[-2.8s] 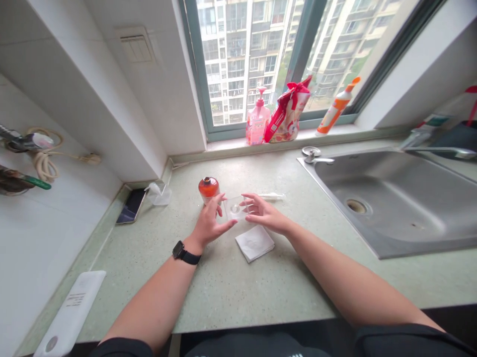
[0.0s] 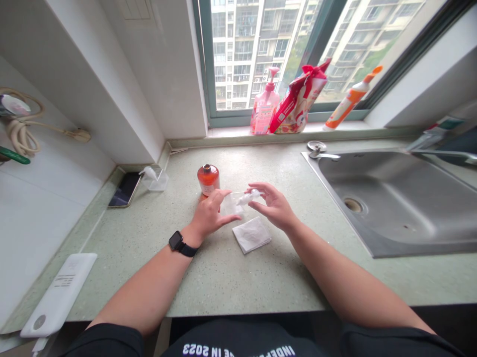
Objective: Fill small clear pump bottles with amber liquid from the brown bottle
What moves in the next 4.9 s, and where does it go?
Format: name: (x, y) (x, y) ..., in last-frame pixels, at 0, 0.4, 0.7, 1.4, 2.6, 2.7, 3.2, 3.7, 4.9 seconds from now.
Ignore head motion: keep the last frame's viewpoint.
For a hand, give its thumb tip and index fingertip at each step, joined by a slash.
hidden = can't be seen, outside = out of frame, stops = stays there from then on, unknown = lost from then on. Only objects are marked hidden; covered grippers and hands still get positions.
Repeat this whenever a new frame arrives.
white pump head with tube: (250, 197) (246, 196) (244, 195) (242, 196) (243, 199) (243, 199) (243, 198) (242, 198) (234, 191)
left hand: (242, 219)/(232, 194) (243, 221)/(234, 196) (242, 221)/(234, 196) (241, 218)/(237, 196) (241, 219)/(233, 196) (241, 218)/(233, 196) (241, 219)/(233, 196) (242, 218)/(234, 196) (237, 217)/(220, 189)
right hand: (247, 205)/(247, 188) (244, 205)/(244, 185) (242, 205)/(242, 187) (243, 205)/(238, 188) (256, 193)/(252, 182) (256, 193)/(253, 180) (253, 197)/(249, 184) (247, 205)/(243, 188) (265, 193)/(261, 179)

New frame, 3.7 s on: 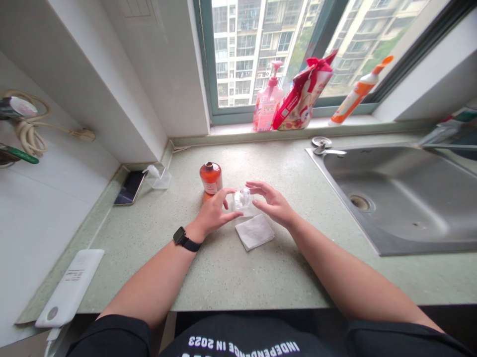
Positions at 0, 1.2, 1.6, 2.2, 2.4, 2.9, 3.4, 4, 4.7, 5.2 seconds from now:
clear plastic pump bottle: (240, 204) (237, 196) (147, 186) (143, 200) stops
white pump head with tube: (244, 195) (236, 188) (137, 176) (140, 190) stops
amber brown bottle: (211, 178) (211, 178) (211, 178) (211, 178) (211, 178) (211, 178) (211, 179) (226, 189) (229, 192) (229, 194)
small black screw cap: (255, 185) (255, 185) (255, 185) (255, 185) (255, 185) (255, 186) (258, 189) (259, 182) (230, 178) (229, 181)
left hand: (245, 215)/(236, 193) (240, 214)/(222, 186) (155, 189)/(123, 176) (157, 198)/(132, 192) (156, 199)/(125, 191) (206, 181)/(183, 163) (218, 186)/(205, 171) (232, 201)/(222, 179) (235, 205)/(226, 182) (235, 204)/(226, 181)
right hand: (250, 202)/(245, 185) (267, 190)/(263, 177) (265, 187)/(261, 179) (260, 190)/(256, 181) (259, 190)/(255, 181) (256, 193)/(252, 182) (259, 191)/(253, 188) (256, 185)/(256, 182) (231, 181)/(232, 178) (233, 182)/(228, 183)

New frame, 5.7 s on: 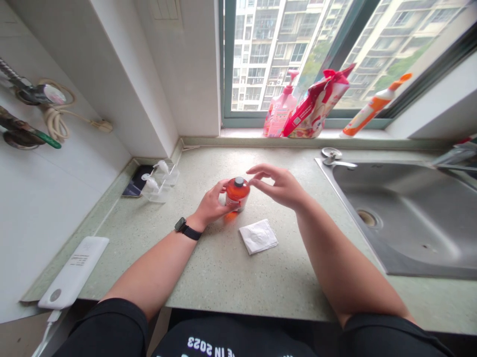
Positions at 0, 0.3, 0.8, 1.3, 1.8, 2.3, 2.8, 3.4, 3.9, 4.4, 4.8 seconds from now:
amber brown bottle: (237, 194) (238, 194) (237, 193) (237, 194) (236, 193) (234, 193) (202, 174) (184, 173) stops
small black screw cap: (239, 181) (239, 181) (239, 181) (239, 182) (239, 181) (236, 182) (201, 164) (181, 163) (177, 162) stops
left hand: (242, 206)/(235, 182) (241, 206)/(235, 182) (242, 205)/(235, 182) (241, 205)/(236, 182) (241, 205)/(235, 181) (242, 205)/(232, 180) (211, 182)/(194, 167) (194, 176)/(173, 163) (198, 178)/(181, 160) (235, 203)/(223, 211) (234, 206)/(221, 209)
right hand: (251, 181)/(247, 177) (257, 176)/(253, 165) (253, 177)/(248, 169) (251, 181)/(245, 170) (241, 185)/(233, 175) (240, 184)/(240, 171) (254, 175)/(260, 178) (259, 177)/(264, 180) (256, 179)/(262, 182) (263, 171)/(260, 178) (272, 171)/(267, 184)

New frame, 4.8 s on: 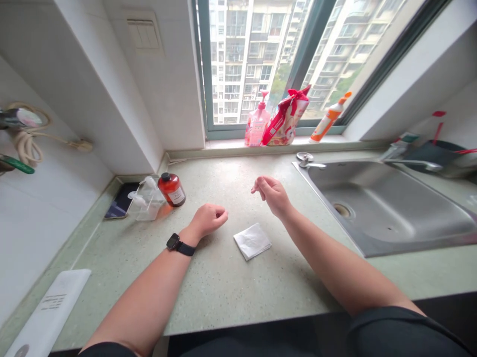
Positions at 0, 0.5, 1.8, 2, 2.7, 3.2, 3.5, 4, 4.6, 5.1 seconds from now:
amber brown bottle: (172, 190) (172, 190) (169, 187) (169, 188) (209, 198) (222, 204) stops
small black screw cap: (165, 177) (165, 177) (165, 177) (164, 178) (206, 185) (222, 192) stops
left hand: (226, 214)/(214, 219) (227, 217)/(215, 221) (181, 185)/(158, 173) (182, 187)/(155, 176) (219, 202)/(202, 186) (232, 212)/(216, 191) stops
right hand: (257, 177)/(254, 190) (243, 203)/(247, 216) (242, 206)/(246, 218) (242, 207)/(246, 218) (242, 205)/(244, 216) (246, 199)/(244, 204) (231, 190)/(230, 185) (218, 195)/(224, 193) (226, 192)/(222, 184) (219, 196)/(215, 192)

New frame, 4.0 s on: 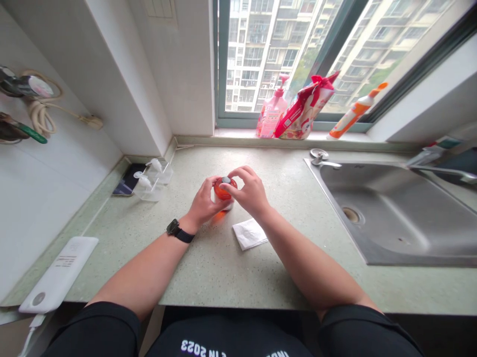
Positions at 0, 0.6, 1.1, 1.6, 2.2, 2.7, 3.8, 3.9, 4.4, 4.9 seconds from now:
small black screw cap: (226, 180) (225, 181) (226, 181) (226, 180) (226, 180) (226, 181) (269, 153) (277, 157) (280, 194) (277, 195)
right hand: (222, 183)/(228, 182) (229, 180)/(227, 173) (222, 184)/(219, 180) (234, 179)/(232, 175) (230, 181)/(226, 171) (223, 186)/(220, 180) (264, 163)/(268, 152) (270, 166)/(275, 157) (279, 199)/(275, 195) (274, 200)/(270, 190)

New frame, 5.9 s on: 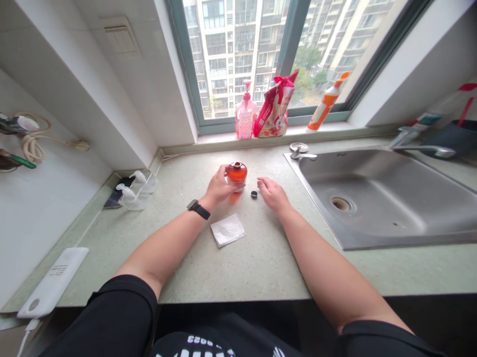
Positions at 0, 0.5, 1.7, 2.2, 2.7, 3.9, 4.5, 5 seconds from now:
clear plastic pump bottle: (133, 201) (133, 201) (199, 197) (203, 202) stops
white pump head with tube: (126, 191) (126, 191) (205, 188) (205, 192) (207, 190) stops
left hand: (245, 185)/(234, 169) (219, 187)/(211, 169) (206, 204)/(196, 190) (213, 209)/(204, 194) stops
right hand: (259, 182)/(255, 181) (266, 178)/(261, 179) (216, 198)/(217, 184) (202, 199)/(207, 183) (202, 196)/(206, 187) (205, 197)/(206, 192) (206, 195)/(207, 191) (208, 193)/(212, 183)

